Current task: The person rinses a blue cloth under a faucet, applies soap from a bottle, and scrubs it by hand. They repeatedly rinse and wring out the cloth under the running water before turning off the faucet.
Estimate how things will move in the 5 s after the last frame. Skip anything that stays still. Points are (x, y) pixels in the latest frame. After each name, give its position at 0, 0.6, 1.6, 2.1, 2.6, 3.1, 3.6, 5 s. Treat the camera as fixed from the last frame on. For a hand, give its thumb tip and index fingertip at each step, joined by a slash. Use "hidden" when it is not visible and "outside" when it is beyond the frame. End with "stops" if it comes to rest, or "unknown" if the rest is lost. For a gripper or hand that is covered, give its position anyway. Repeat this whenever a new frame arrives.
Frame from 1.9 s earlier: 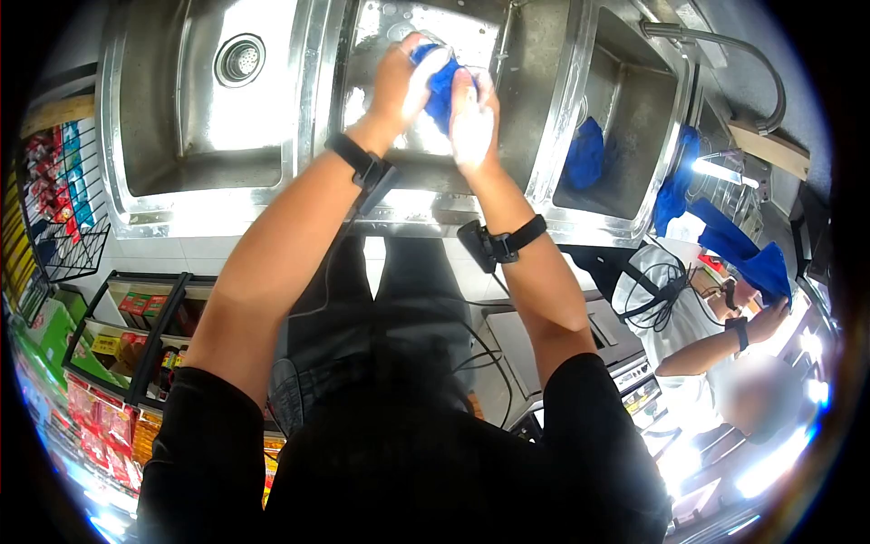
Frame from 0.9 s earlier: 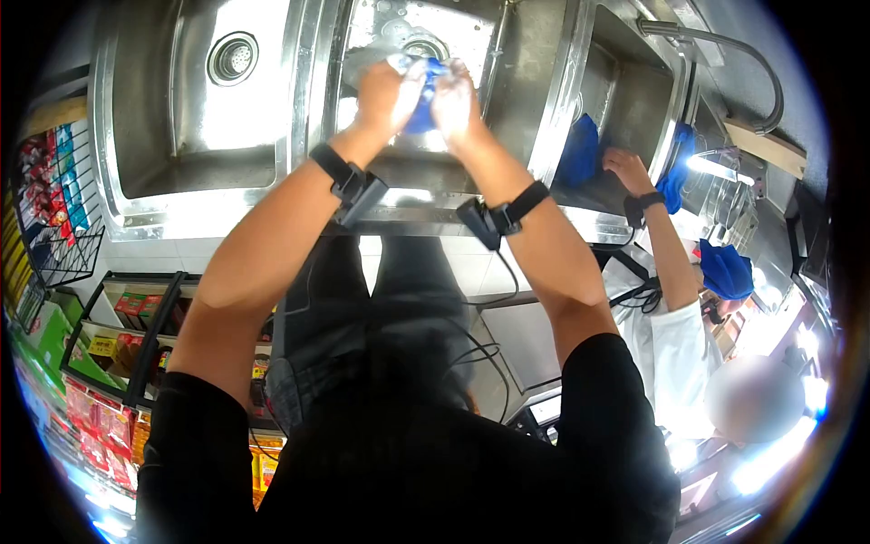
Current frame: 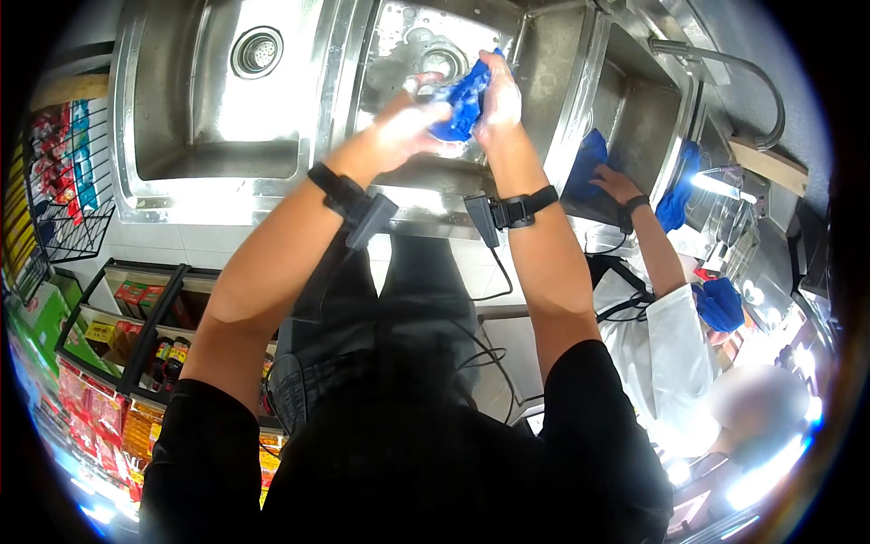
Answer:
blue cloth: (464, 102) (462, 113) (446, 125) (455, 132) (458, 140) (443, 88) (452, 59) (481, 62)
left hand: (449, 109)/(458, 96) (470, 148)/(466, 145) (440, 136)/(435, 138) (431, 123)/(427, 121) (444, 141)/(442, 129) (465, 71)/(470, 89) (455, 70)/(449, 76) (446, 46)/(442, 44)
right hand: (482, 51)/(471, 51) (467, 82)/(459, 79) (467, 111)/(462, 102) (450, 134)/(448, 134) (447, 165)/(454, 154) (477, 81)/(460, 54) (483, 39)/(474, 34) (467, 87)/(473, 87)

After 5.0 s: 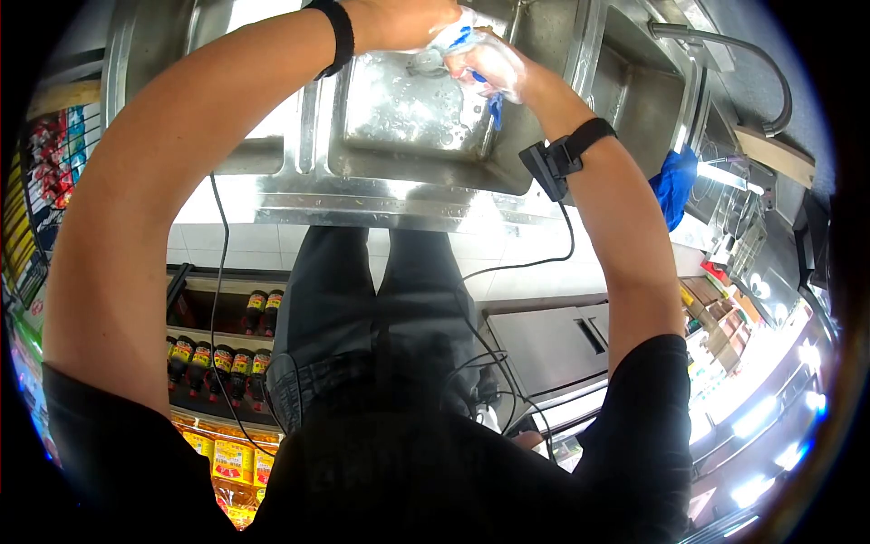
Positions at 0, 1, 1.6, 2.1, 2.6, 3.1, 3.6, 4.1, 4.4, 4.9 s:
blue cloth: (465, 44) (425, 12) (449, 19) (456, 52) (438, 64) (431, 83) (423, 65) (376, 81) (389, 52) (412, 77)
left hand: (428, 29)/(424, 28) outside/(479, 0) (434, 24)/(421, 23) (418, 33)/(429, 29) (414, 90)/(422, 51) (431, 97)/(420, 78) (405, 92)/(414, 73) (408, 63)/(430, 70) (400, 45)/(436, 53) (422, 67)/(435, 71)
right hand: (452, 70)/(457, 70) outside (469, 17)/(474, 16) (456, 77)/(455, 77) (445, 77)/(440, 56) (448, 77)/(472, 50) (430, 72)/(445, 51) (389, 92)/(398, 53) (405, 77)/(414, 45) (438, 49)/(438, 38)

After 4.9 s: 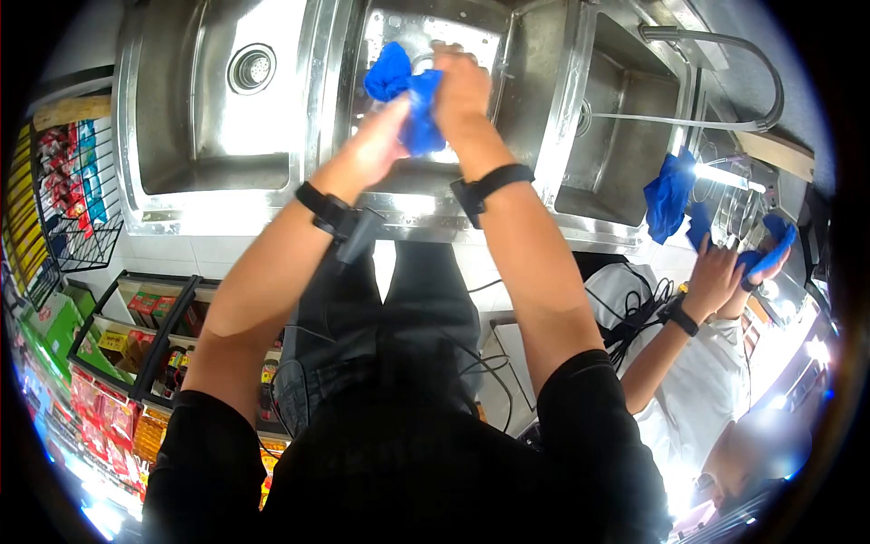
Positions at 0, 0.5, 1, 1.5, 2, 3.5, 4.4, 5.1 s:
blue cloth: (409, 95) (392, 65) (353, 99) (211, 118) (166, 118) (143, 134) (140, 131) (139, 128)
left hand: (416, 86)/(430, 89) (377, 30)/(409, 30) (311, 66)/(360, 56) (195, 103)/(218, 86) (144, 108)/(171, 91) (123, 128)/(142, 112) stops
right hand: (433, 67)/(433, 56) (438, 16)/(412, 4) (371, 96)/(385, 63) (225, 93)/(206, 87) outside unknown

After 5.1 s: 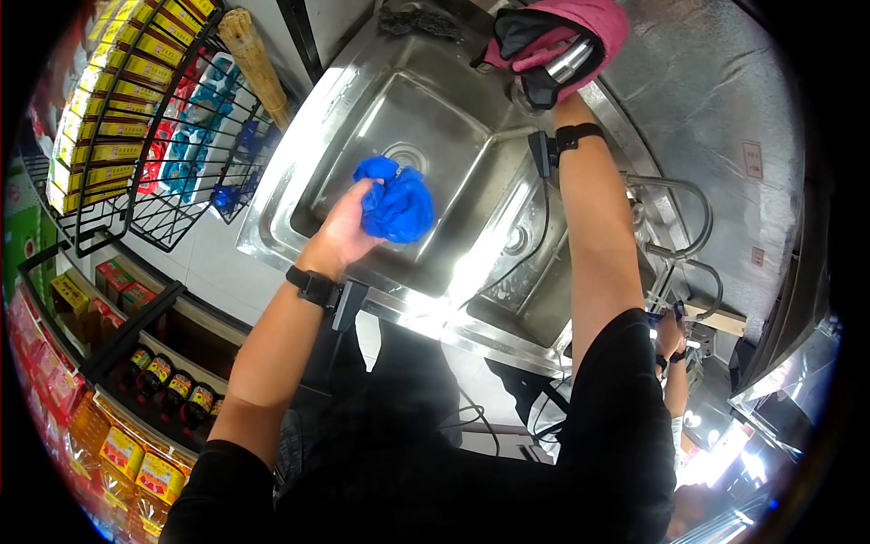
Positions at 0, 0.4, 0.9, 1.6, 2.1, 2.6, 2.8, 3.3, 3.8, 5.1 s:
blue cloth: (396, 201) (416, 187) (448, 143) (452, 170) (449, 164) (472, 179) (486, 185) (485, 194) (421, 166) (401, 183)
left hand: (377, 178)/(395, 179) (395, 161)/(417, 164) (448, 131)/(450, 127) (467, 135)/(460, 137) (462, 123)/(465, 129) (471, 129)/(468, 134) (470, 121)/(475, 128) (460, 133)/(466, 140) (432, 138)/(436, 147) (396, 146)/(402, 154)
right hand: (529, 40)/(526, 43) (529, 59)/(522, 63) (476, 121)/(462, 122) (471, 145)/(457, 143) (461, 157)/(458, 153) (484, 172)/(489, 166) (489, 182)/(502, 172) (484, 194)/(501, 179) (442, 142)/(444, 131) (441, 124)/(438, 137)

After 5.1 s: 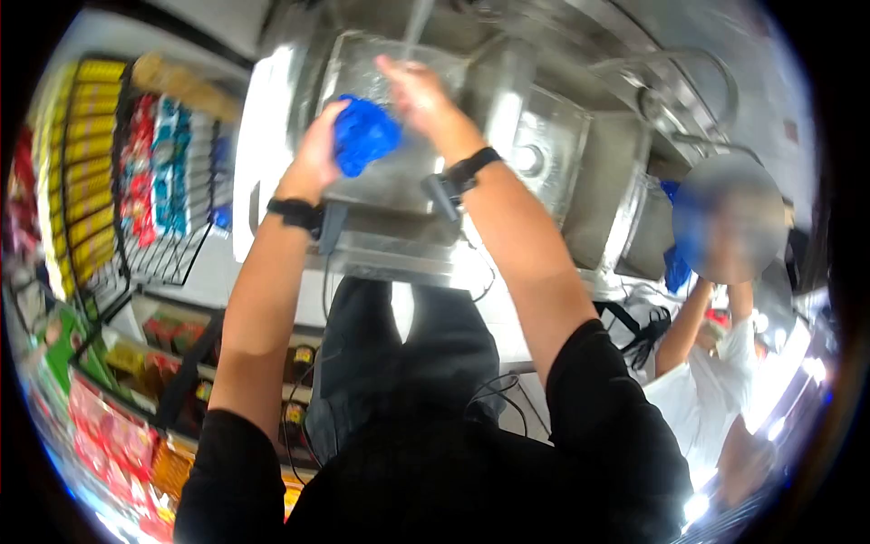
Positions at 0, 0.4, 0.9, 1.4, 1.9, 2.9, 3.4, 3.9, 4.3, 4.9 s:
blue cloth: (364, 135) (370, 131) (383, 127) (424, 100) (426, 106) (401, 102) (396, 90) (408, 93) (375, 90) (375, 90)
left hand: (343, 100)/(356, 106) (359, 100)/(380, 104) (374, 98)/(387, 93) (411, 67)/(421, 67) (419, 67)/(412, 78) (387, 80)/(402, 81) (375, 78)/(395, 79) (384, 79)/(365, 81) (347, 82)/(361, 77) (354, 84)/(369, 86)
right hand: (382, 60)/(387, 74) (387, 66)/(379, 71) (405, 59)/(392, 65) (425, 106)/(432, 81) (436, 85)/(426, 84) (397, 78)/(394, 76) (385, 67)/(379, 67) (413, 70)/(391, 81) (383, 56)/(366, 72) (394, 73)/(387, 65)

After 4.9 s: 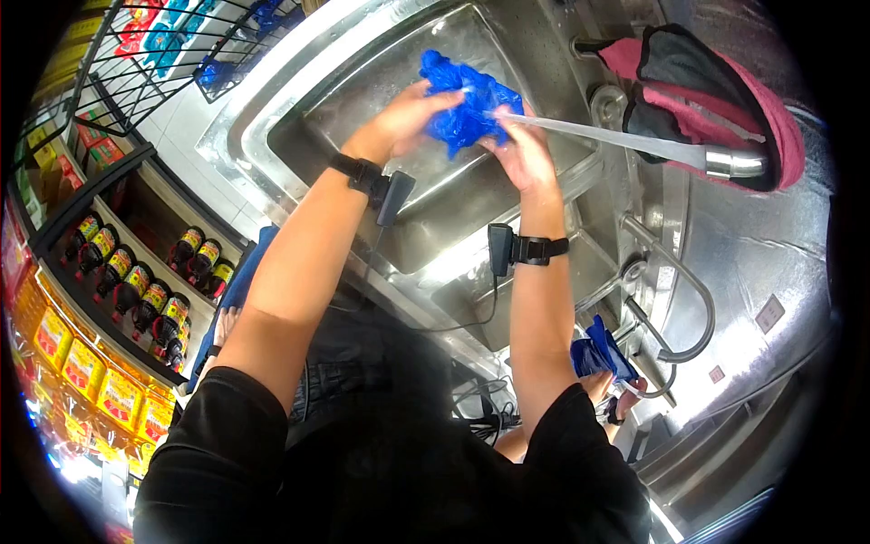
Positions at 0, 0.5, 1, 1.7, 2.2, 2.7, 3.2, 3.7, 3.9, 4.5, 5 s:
blue cloth: (468, 105) (463, 115) (493, 130) (455, 104) (466, 107) (503, 115) (498, 136) (455, 96) (465, 100) (491, 144) (502, 168)
left hand: (459, 86)/(464, 93) (458, 121)/(455, 89) (444, 108)/(445, 113) (416, 92)/(436, 95) (447, 97)/(454, 94) (487, 117)/(476, 94) (488, 99)/(502, 107) (424, 73)/(443, 77) (426, 70)/(444, 74) (441, 91)/(470, 94) (458, 93)/(489, 103)
right hand: (500, 109)/(498, 91) (498, 116)/(495, 105) (534, 132)/(524, 106) (519, 95)/(500, 77) (513, 132)/(528, 113) (540, 168)/(560, 143) (539, 141)/(532, 126) (485, 115)/(489, 79) (498, 129)/(503, 80) (520, 195)/(526, 123) (541, 216)/(537, 159)

